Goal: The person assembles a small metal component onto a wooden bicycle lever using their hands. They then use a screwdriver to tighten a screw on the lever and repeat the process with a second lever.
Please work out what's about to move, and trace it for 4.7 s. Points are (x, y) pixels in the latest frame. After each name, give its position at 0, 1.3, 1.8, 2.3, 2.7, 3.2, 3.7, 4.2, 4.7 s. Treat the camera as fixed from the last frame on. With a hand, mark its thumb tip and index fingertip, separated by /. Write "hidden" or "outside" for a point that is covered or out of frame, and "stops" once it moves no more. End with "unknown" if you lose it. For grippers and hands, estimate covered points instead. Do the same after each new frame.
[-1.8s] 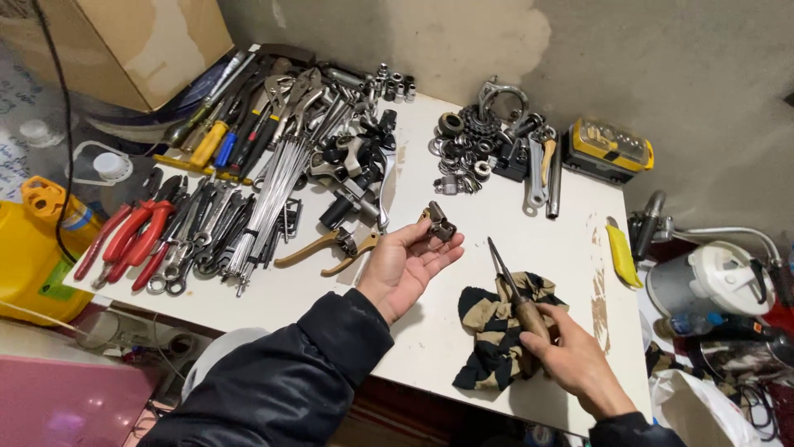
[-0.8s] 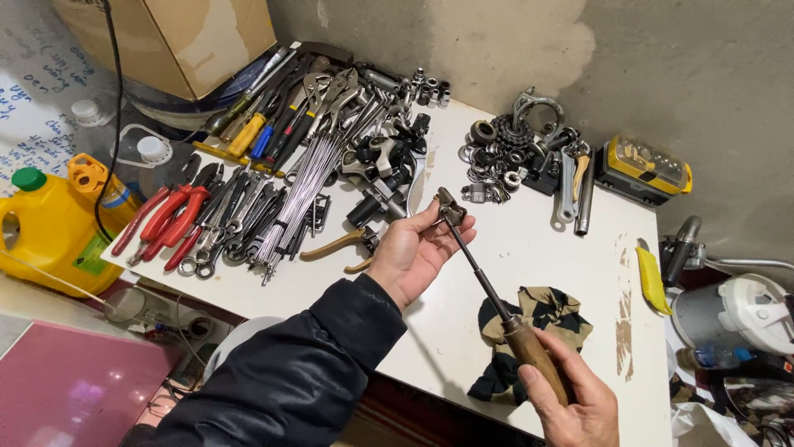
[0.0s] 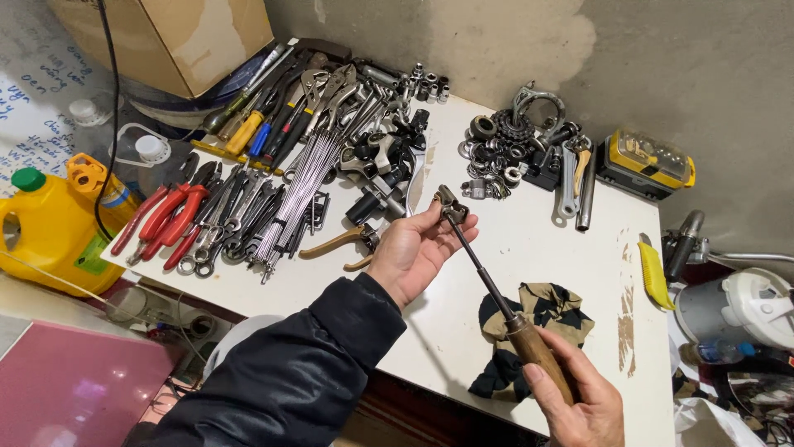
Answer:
wooden-handled screwdriver: (514, 320) (509, 326) (510, 328) (495, 338) (501, 334) (496, 326) (511, 320) (520, 328) (517, 318)
wooden bicycle brake lever with metal clamp: (448, 207) (413, 194) (402, 192) (387, 201) (386, 205) (383, 205) (392, 199) (405, 203) (400, 204)
left hand: (439, 204)/(450, 207) (443, 199)/(450, 209) (444, 195)/(453, 194) (440, 197)/(443, 224) (440, 200)/(439, 226) (437, 196)/(432, 217) (439, 192)/(447, 195) (447, 200)/(450, 203) (443, 200)/(448, 204)
right hand: (529, 369)/(536, 334) (547, 369)/(521, 344) (547, 365)/(509, 351) (530, 369)/(491, 358) (504, 368)/(524, 334) (532, 368)/(520, 330) (518, 370)/(542, 333) (553, 360)/(530, 350) (563, 351)/(537, 321)

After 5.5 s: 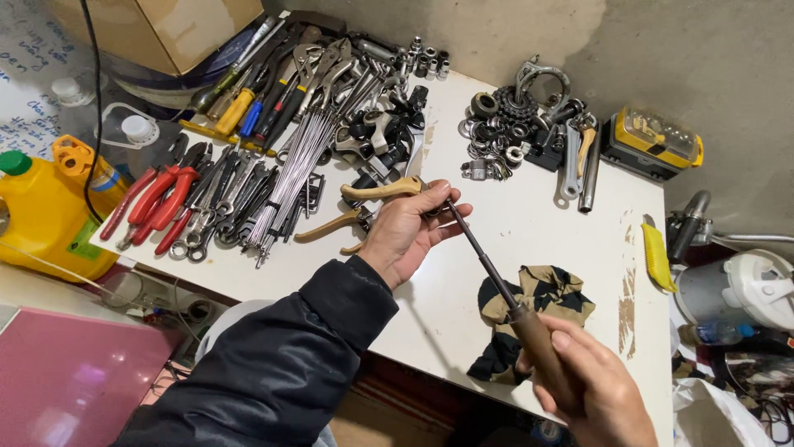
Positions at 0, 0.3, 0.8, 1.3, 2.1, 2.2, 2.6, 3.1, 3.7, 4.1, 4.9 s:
right hand: (556, 337)/(529, 319) (557, 337)/(550, 312) (550, 342)/(548, 314) (546, 348)/(550, 314) (561, 332)/(529, 320) (552, 344)/(545, 313) (560, 331)/(527, 320) (550, 330)/(513, 331) (561, 339)/(530, 326) (574, 339)/(538, 327) (575, 338)/(542, 321)

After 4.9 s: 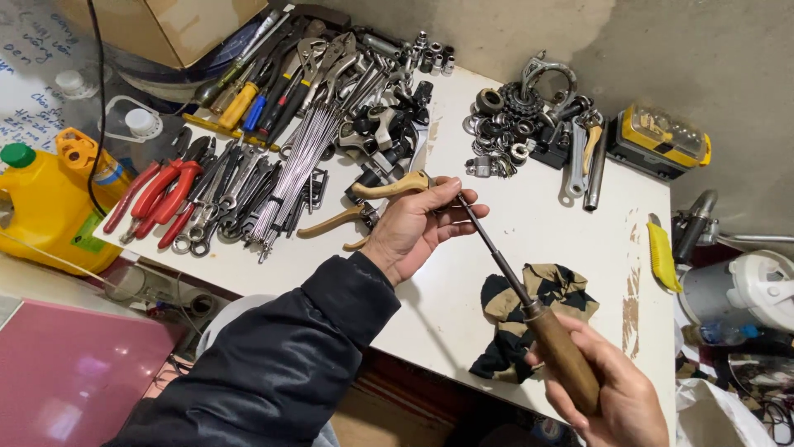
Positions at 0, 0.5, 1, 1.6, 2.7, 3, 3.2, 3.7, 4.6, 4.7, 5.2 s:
right hand: (579, 335)/(545, 318) (577, 331)/(545, 315) (574, 338)/(544, 316) (560, 343)/(553, 313) (560, 326)/(530, 319) (542, 343)/(544, 309) (561, 338)/(535, 316) (566, 327)/(533, 320) (562, 344)/(551, 312) (568, 335)/(547, 317) (558, 346)/(555, 313)

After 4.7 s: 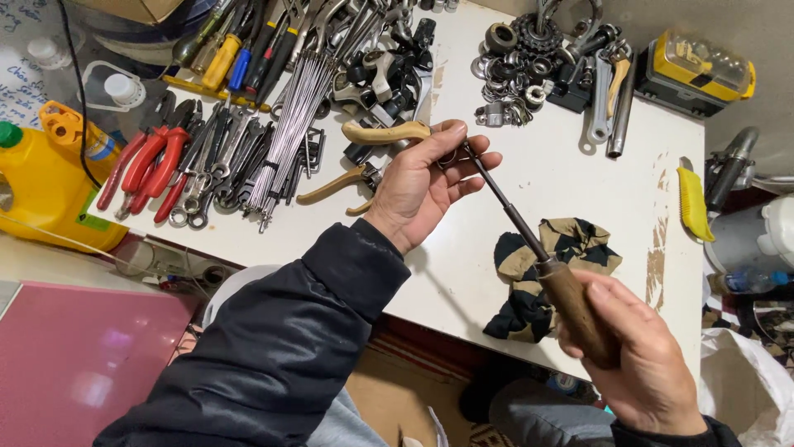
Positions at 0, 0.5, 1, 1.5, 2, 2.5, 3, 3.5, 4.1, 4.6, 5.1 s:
wooden-handled screwdriver: (546, 262) (549, 261) (544, 264) (545, 263) (547, 265) (546, 267) (543, 269) (546, 267) (537, 276) (537, 275) (537, 268)
right hand: (592, 295)/(568, 276) (580, 307)/(577, 272) (582, 306)/(573, 271) (575, 308)/(568, 272) (576, 309)/(575, 269) (575, 305)/(569, 274) (578, 307)/(567, 275) (571, 311)/(571, 274) (580, 299)/(546, 288) (580, 294)/(544, 292) (589, 302)/(554, 277)

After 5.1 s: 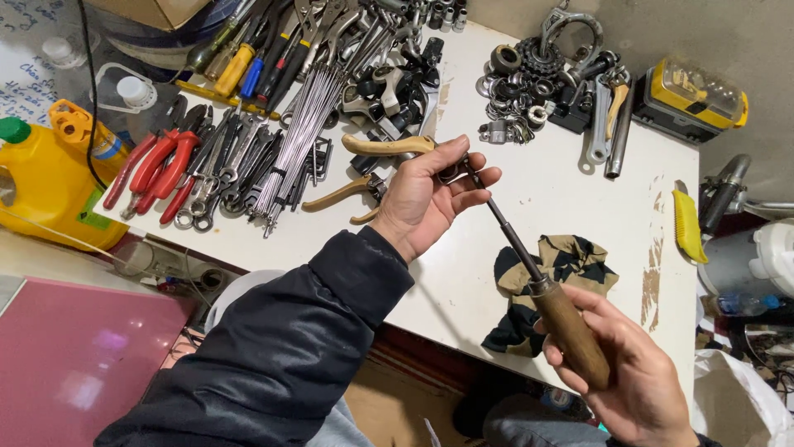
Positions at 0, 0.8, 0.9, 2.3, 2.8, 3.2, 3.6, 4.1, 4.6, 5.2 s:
right hand: (589, 317)/(554, 291) (577, 312)/(542, 308) (582, 316)/(560, 292) (588, 309)/(556, 294) (583, 317)/(559, 293) (571, 325)/(568, 290) (564, 326)/(558, 290) (569, 335)/(544, 302) (575, 310)/(539, 309) (571, 326)/(564, 294)

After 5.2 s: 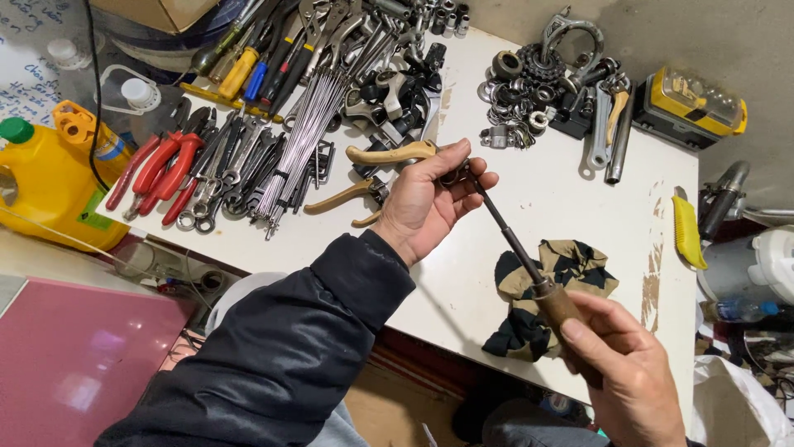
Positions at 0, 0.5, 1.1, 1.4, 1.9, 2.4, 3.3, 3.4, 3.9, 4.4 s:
right hand: (570, 328)/(563, 297) (570, 327)/(564, 297) (572, 320)/(552, 304) (551, 336)/(554, 296) (583, 328)/(545, 304) (595, 330)/(564, 300) (555, 330)/(570, 291) (552, 332)/(574, 292) (568, 322)/(545, 301) (579, 320)/(540, 303)

